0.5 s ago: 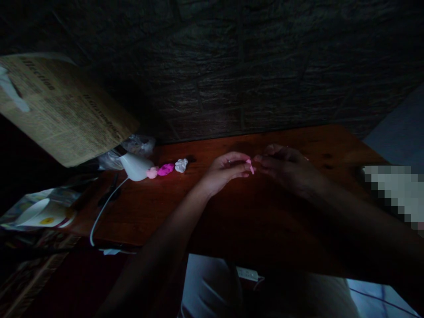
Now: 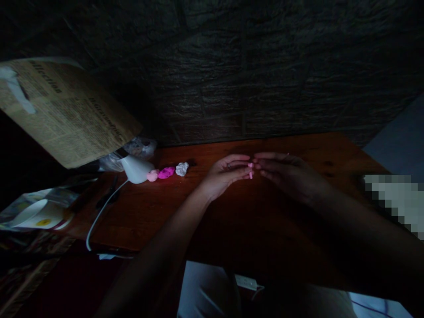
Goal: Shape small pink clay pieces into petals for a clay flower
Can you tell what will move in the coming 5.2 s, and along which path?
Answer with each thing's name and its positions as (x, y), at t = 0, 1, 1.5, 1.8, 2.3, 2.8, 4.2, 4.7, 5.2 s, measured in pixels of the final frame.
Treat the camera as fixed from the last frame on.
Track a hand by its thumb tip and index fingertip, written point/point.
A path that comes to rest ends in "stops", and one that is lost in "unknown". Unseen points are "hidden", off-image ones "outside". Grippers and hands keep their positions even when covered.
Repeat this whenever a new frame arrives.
pink clay flower bud with stem: (251, 169) (252, 167) (251, 167) (252, 168) (249, 164) (248, 163) (246, 162) stops
right hand: (260, 162)/(257, 157) (258, 163)/(258, 156) (255, 166)/(258, 159) (255, 165)/(267, 165) (256, 164)/(259, 161) (258, 166)/(258, 161) (251, 167)/(252, 172) (251, 166)/(251, 171) (256, 160)/(256, 165)

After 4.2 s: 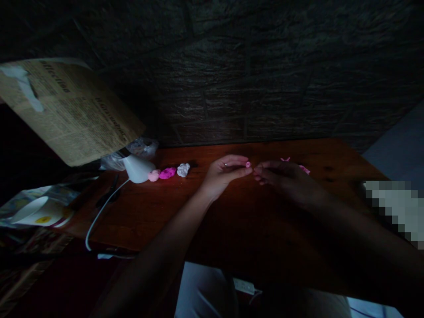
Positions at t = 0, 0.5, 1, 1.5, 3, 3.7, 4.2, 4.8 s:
tiny pink clay petal: hidden hidden (257, 164) (232, 189) (250, 177) (258, 168) hidden hidden
right hand: (253, 170)/(253, 175) (253, 169)/(253, 174) (258, 163)/(258, 168) (253, 176)/(252, 180) (247, 177)/(242, 176) (258, 167)/(260, 161) (255, 173)/(257, 167) (258, 172)/(255, 165)

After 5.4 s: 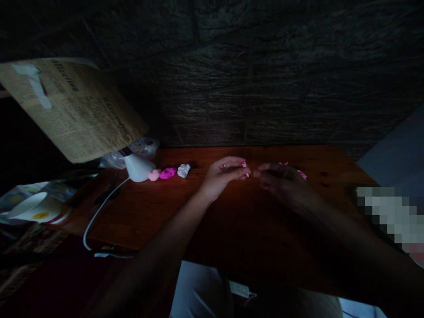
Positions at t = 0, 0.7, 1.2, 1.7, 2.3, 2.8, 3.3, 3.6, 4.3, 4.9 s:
pink clay flower bud with stem: (244, 165) (247, 166) (251, 170) (251, 170) (252, 169) stops
left hand: (250, 171)/(246, 162) (251, 174)/(247, 166) (256, 178)/(250, 170) (255, 177)/(251, 170) (255, 177)/(250, 170) (256, 177)/(250, 171) (255, 176)/(251, 169) (255, 175)/(251, 168) stops
right hand: (254, 172)/(255, 171) (257, 168)/(257, 162) (251, 172)/(260, 165) stops

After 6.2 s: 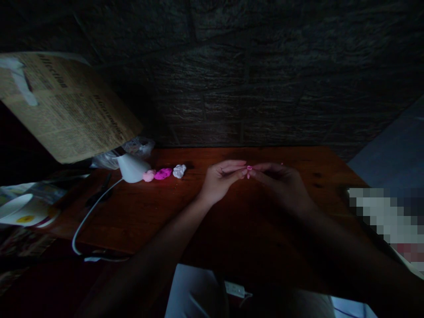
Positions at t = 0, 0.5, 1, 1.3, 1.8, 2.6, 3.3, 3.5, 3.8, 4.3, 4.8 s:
left hand: (249, 172)/(247, 164) (250, 172)/(249, 164) (253, 173)/(255, 168) (252, 172)/(254, 169) (251, 171)/(252, 169) (250, 169)/(250, 173) (251, 171)/(252, 171) (250, 172)/(252, 172) (250, 171)/(252, 169) stops

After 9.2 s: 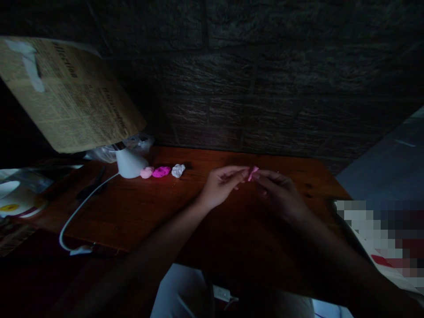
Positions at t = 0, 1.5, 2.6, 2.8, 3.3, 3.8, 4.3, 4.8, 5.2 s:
pink clay flower bud with stem: (254, 172) (251, 176) (248, 177) (249, 177) (250, 176) (249, 178) (243, 188) (239, 199) (241, 199)
pink clay lump: hidden hidden hidden hidden hidden (221, 176) (221, 176) (221, 176) (235, 177)
left hand: (250, 174)/(252, 170) (251, 175)/(251, 174) (250, 174)/(250, 176) (250, 173)/(250, 175) (250, 176)/(250, 173) (250, 179)/(248, 175) (199, 162)/(197, 154) (213, 172)/(213, 165) (237, 184)/(237, 173)
right hand: (253, 176)/(248, 178) (250, 179)/(247, 180) (246, 181)/(247, 182) (248, 180)/(247, 182) (248, 179)/(246, 181) (248, 180)/(245, 182) (246, 190)/(246, 196) (241, 199)/(240, 203) (247, 184)/(241, 183)

